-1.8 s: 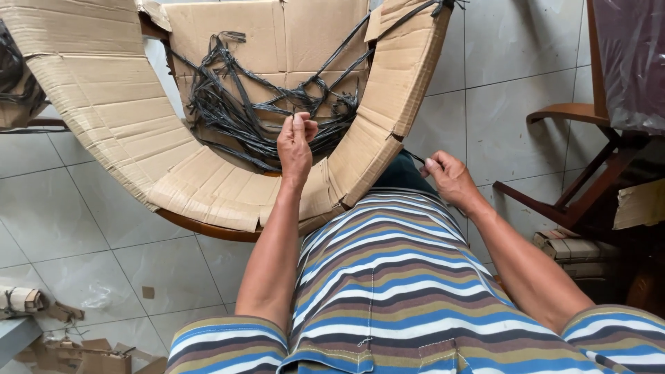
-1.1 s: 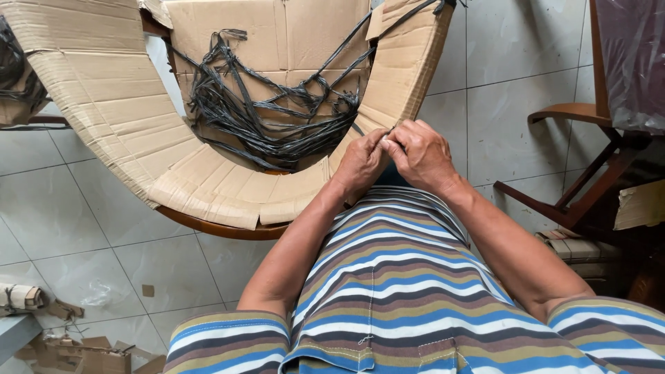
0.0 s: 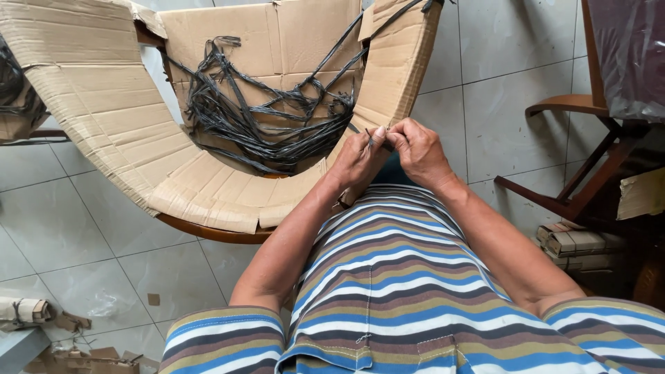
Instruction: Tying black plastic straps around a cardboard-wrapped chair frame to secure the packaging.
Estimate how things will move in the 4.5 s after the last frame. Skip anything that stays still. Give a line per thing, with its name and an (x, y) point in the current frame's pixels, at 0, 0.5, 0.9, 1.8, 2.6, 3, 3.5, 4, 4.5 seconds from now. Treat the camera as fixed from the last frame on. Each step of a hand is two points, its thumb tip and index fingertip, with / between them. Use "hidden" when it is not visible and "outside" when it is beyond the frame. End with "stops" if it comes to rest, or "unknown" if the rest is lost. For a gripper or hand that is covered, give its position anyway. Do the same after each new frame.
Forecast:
black plastic strap: (370, 139) (384, 141) (378, 134) (374, 129) (376, 144) (377, 142) stops
left hand: (385, 129)/(390, 145) (390, 129)/(378, 137) (388, 119)/(381, 140) (384, 105)/(377, 147) (380, 149)/(371, 142) (370, 148)/(362, 150) (374, 135)/(378, 148) (376, 140)/(381, 130) (376, 138)/(379, 126)
right hand: (390, 132)/(391, 136) (399, 133)/(401, 140) (386, 134)/(388, 131) (379, 137)/(381, 136) (379, 142)/(379, 144) (395, 142)/(398, 146) (405, 150)/(405, 155) (394, 146)/(397, 152) (393, 141)/(396, 148)

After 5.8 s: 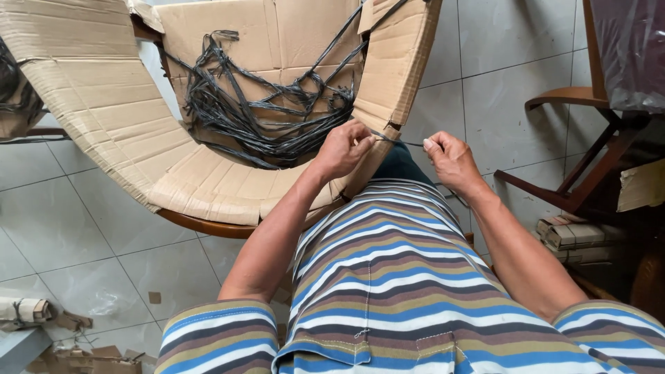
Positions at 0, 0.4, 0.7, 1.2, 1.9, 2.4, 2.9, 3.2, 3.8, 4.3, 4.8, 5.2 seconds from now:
black plastic strap: (390, 139) (395, 130) (391, 126) (386, 125) (384, 119) (383, 120) (387, 124) (388, 124) (386, 132) stops
curved folded cardboard piece: (245, 192) (245, 192) (245, 192) (245, 192) (245, 192) (245, 192) (245, 192) (245, 192) (245, 192) (242, 174) (239, 181) (263, 235)
left hand: (374, 140)/(372, 143) (395, 139)/(395, 134) (396, 137)/(394, 133) (393, 136)/(391, 133) (387, 139)/(375, 104) (384, 140)/(379, 107) (385, 135)/(386, 129) (389, 140)/(384, 137) (381, 143)/(373, 146) (280, 186)/(276, 175) (257, 172)/(260, 173) (286, 199)/(288, 197)
right hand: (425, 142)/(425, 153) (405, 130)/(405, 139) (401, 112)/(395, 114) (396, 126)/(391, 127) (389, 130)/(393, 131) (390, 131)/(388, 129) (392, 132)/(390, 137) (391, 133)/(389, 136) (404, 126)/(406, 129) (455, 155)/(453, 153) (421, 154)/(418, 151) (346, 204)/(328, 184)

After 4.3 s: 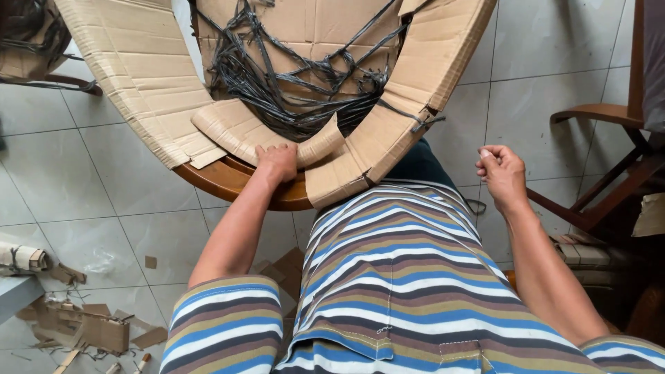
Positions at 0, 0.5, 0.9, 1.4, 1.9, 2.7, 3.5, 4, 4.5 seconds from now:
black plastic strap: hidden hidden hidden hidden hidden hidden (272, 77) (291, 84) (272, 194)
curved folded cardboard piece: (265, 140) (263, 144) (289, 194) (284, 217) (261, 205) (261, 177) (275, 168) (269, 173) (282, 182)
left hand: (296, 162)/(293, 151) (277, 142)/(280, 144) (306, 171)/(308, 170) (290, 203)/(293, 194) (293, 224)/(286, 191) (275, 184)/(264, 186) (271, 177)/(264, 182) (269, 174)/(274, 177) (271, 161)/(281, 175)
right hand: (484, 151)/(482, 150) (451, 145)/(447, 142) (368, 185)/(355, 160) (347, 210)/(335, 193) (330, 211)/(325, 188) (316, 178)/(323, 170) (294, 99)/(298, 97) (297, 96)/(290, 88) (281, 222)/(279, 203)

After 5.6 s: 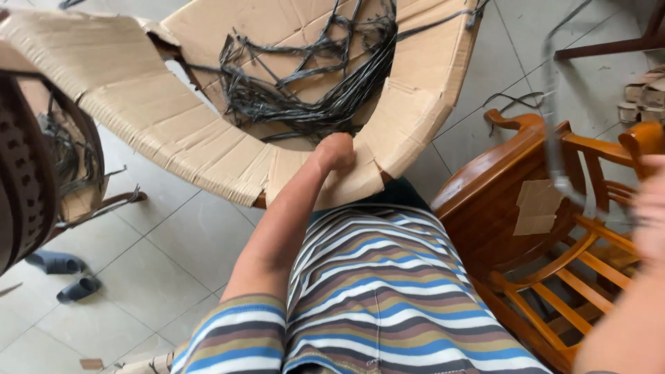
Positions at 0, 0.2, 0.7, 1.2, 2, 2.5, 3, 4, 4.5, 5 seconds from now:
black plastic strap: (551, 135) (464, 138) (403, 129) (347, 120) (338, 122) (352, 146) (361, 182) (365, 183) (378, 192) (376, 186)
left hand: (354, 153)/(346, 152) (349, 153)/(337, 151) (347, 146)/(344, 148) (354, 127)/(349, 133) (341, 131)/(343, 135) (356, 152)/(357, 155) (365, 182)/(368, 184) (368, 171)/(360, 183) (374, 177)/(365, 185) (374, 178)/(364, 185)
right hand: (655, 173)/(654, 155) (463, 173)/(463, 163) (389, 164)/(386, 165) (380, 172)/(377, 175) (365, 205)/(370, 198) (366, 213)/(364, 215) (358, 165)/(367, 172) (380, 185)/(380, 188) (400, 203)/(397, 212) (389, 203)/(394, 180)

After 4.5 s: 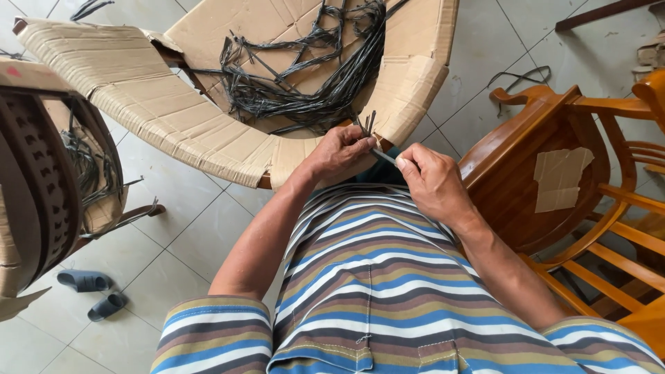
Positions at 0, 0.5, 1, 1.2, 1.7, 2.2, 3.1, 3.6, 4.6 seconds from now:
black plastic strap: (381, 154) (379, 150) (362, 129) (363, 127) (367, 132) (371, 141) (371, 139) (363, 136) (375, 151)
left hand: (376, 142)/(369, 153) (376, 144)/(368, 153) (373, 135)/(366, 148) (373, 133)/(366, 147) (372, 138)/(366, 149) (377, 138)/(367, 149) (374, 125)/(369, 138) (363, 113)/(366, 127) (359, 147)/(352, 147)
right hand: (403, 157)/(400, 168) (393, 163)/(396, 139) (374, 146)/(380, 144) (372, 148)/(379, 148) (373, 155)/(376, 145) (383, 154)/(381, 153) (370, 147)/(374, 134) (371, 146)/(373, 149) (404, 162)/(400, 166)

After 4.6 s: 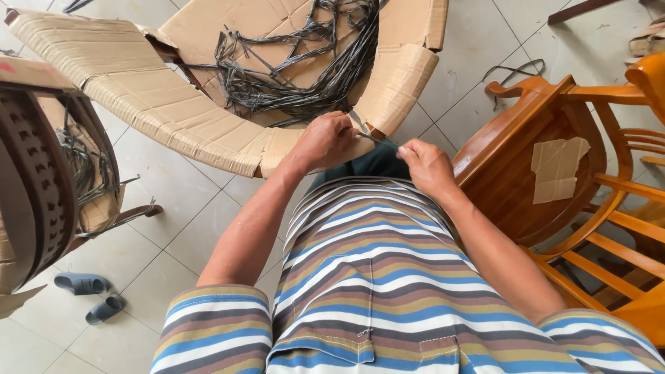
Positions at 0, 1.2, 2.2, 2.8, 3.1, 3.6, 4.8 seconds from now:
black plastic strap: (372, 138) (369, 116) (368, 120) (371, 112) (366, 116) (372, 124) (374, 128)
left hand: (357, 134)/(349, 135) (377, 132)/(373, 134) (372, 123)/(369, 125) (370, 129)/(364, 105) (367, 130)/(360, 100) (368, 128)/(366, 123) (364, 133)/(360, 134)
right hand: (401, 149)/(398, 153) (379, 121)/(370, 121) (372, 127)/(370, 117) (375, 121)/(377, 117) (377, 123)/(373, 120) (379, 127)/(376, 131) (387, 121)/(392, 131)

